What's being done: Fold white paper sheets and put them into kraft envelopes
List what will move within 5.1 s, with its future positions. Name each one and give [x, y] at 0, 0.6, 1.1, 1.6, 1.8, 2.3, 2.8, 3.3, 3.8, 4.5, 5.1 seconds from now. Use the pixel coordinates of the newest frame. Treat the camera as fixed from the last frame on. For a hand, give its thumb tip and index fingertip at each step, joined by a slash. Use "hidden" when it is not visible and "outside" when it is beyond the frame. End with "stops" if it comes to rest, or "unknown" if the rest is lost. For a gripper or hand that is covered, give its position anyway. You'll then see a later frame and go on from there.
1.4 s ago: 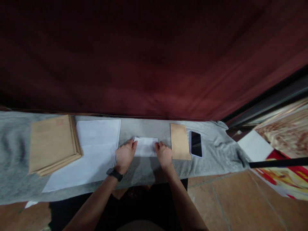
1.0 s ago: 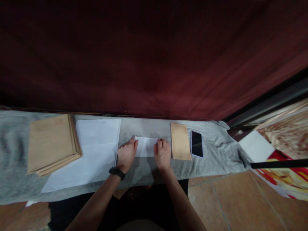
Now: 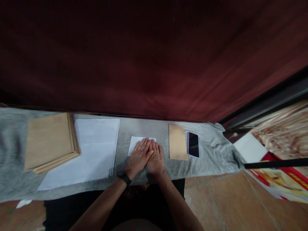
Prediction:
folded white paper sheet: [142, 146] [144, 147] [143, 147] [144, 147] [144, 147] [144, 147] [144, 146] [144, 151] [143, 153] stops
left hand: [151, 152]/[151, 142] [147, 150]/[144, 139] [142, 151]/[144, 140] [142, 151]/[139, 140] [139, 154]/[135, 142] [139, 158]/[146, 150] [137, 157]/[144, 152] [136, 146]/[135, 139] [133, 150]/[133, 142] [132, 151]/[134, 144] [132, 151]/[135, 148]
right hand: [149, 153]/[150, 143] [157, 152]/[157, 143] [144, 150]/[146, 141] [152, 150]/[154, 141] [152, 150]/[154, 141] [151, 150]/[154, 141] [152, 151]/[153, 143] [156, 147]/[154, 147] [148, 155]/[149, 145] [147, 156]/[153, 146] [148, 156]/[153, 147]

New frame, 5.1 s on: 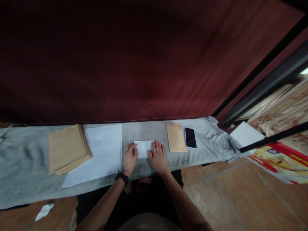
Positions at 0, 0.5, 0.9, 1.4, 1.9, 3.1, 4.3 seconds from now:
left hand: [135, 149]/[138, 146] [136, 149]/[138, 146] [136, 149]/[138, 146] [136, 150]/[138, 147] [137, 150]/[138, 148] [146, 153]/[142, 144] [157, 155]/[155, 145]
right hand: [150, 152]/[153, 143] [150, 152]/[153, 143] [149, 152]/[153, 143] [150, 151]/[153, 143] [150, 151]/[153, 142] [155, 150]/[156, 142] [156, 154]/[155, 145]

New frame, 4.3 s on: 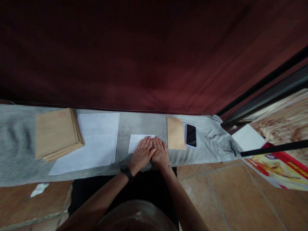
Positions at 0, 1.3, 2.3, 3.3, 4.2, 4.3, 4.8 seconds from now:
folded white paper sheet: [142, 144] [144, 144] [143, 131] [143, 144] stops
left hand: [154, 150]/[153, 140] [140, 147]/[137, 136] [122, 145]/[115, 133] [144, 149]/[148, 139] [139, 150]/[137, 139] [141, 152]/[142, 141] [139, 155]/[139, 143]
right hand: [152, 149]/[153, 140] [149, 145]/[152, 136] [155, 136]/[151, 133] [144, 146]/[146, 138] [145, 149]/[149, 139] [139, 153]/[143, 141] [144, 155]/[148, 144]

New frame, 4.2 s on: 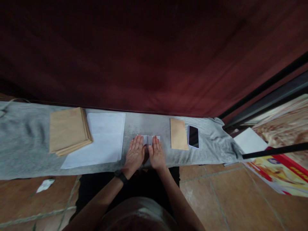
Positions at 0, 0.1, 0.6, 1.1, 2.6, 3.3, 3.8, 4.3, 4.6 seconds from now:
left hand: [144, 148]/[142, 138] [146, 151]/[147, 140] [144, 153]/[144, 142] [149, 154]/[152, 144] [149, 147]/[150, 138] [148, 150]/[144, 139] [144, 155]/[139, 143] [146, 153]/[143, 142] [161, 154]/[162, 144]
right hand: [150, 147]/[153, 138] [144, 151]/[148, 140] [148, 153]/[152, 143] [151, 154]/[153, 144] [153, 144]/[155, 135] [157, 137]/[159, 130] [158, 136]/[160, 129] [150, 160]/[153, 148] [150, 162]/[151, 151]

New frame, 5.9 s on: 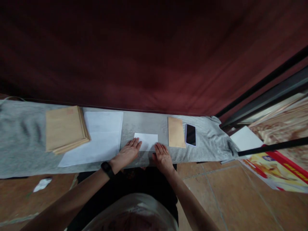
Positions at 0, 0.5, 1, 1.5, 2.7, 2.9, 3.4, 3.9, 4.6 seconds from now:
folded white paper sheet: [145, 142] [146, 142] [148, 134] [147, 141] stops
left hand: [135, 151]/[141, 144] [134, 151]/[142, 147] [136, 134]/[130, 123] [137, 144]/[136, 134] [146, 143]/[146, 135] [152, 147]/[150, 137] [147, 145]/[146, 135] [144, 146]/[147, 137] [143, 146]/[146, 136]
right hand: [154, 155]/[154, 146] [156, 152]/[153, 146] [153, 140]/[148, 138] unknown

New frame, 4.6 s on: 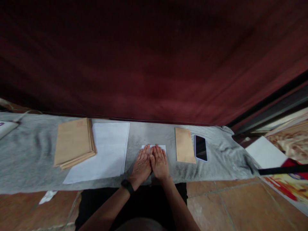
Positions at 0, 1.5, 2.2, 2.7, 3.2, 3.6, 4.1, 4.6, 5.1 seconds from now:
left hand: [150, 160]/[153, 149] [152, 164]/[157, 153] [147, 161]/[146, 150] [152, 167]/[152, 155] [151, 173]/[149, 159] [152, 173]/[152, 160] [152, 173]/[152, 160] [143, 165]/[150, 159] [145, 147]/[143, 149]
right hand: [152, 156]/[153, 148] [151, 159]/[152, 149] [158, 158]/[161, 148] [160, 159]/[163, 149] [160, 160]/[163, 149] [154, 169]/[153, 158] [157, 170]/[159, 158] [157, 168]/[159, 157] [167, 149]/[166, 152]

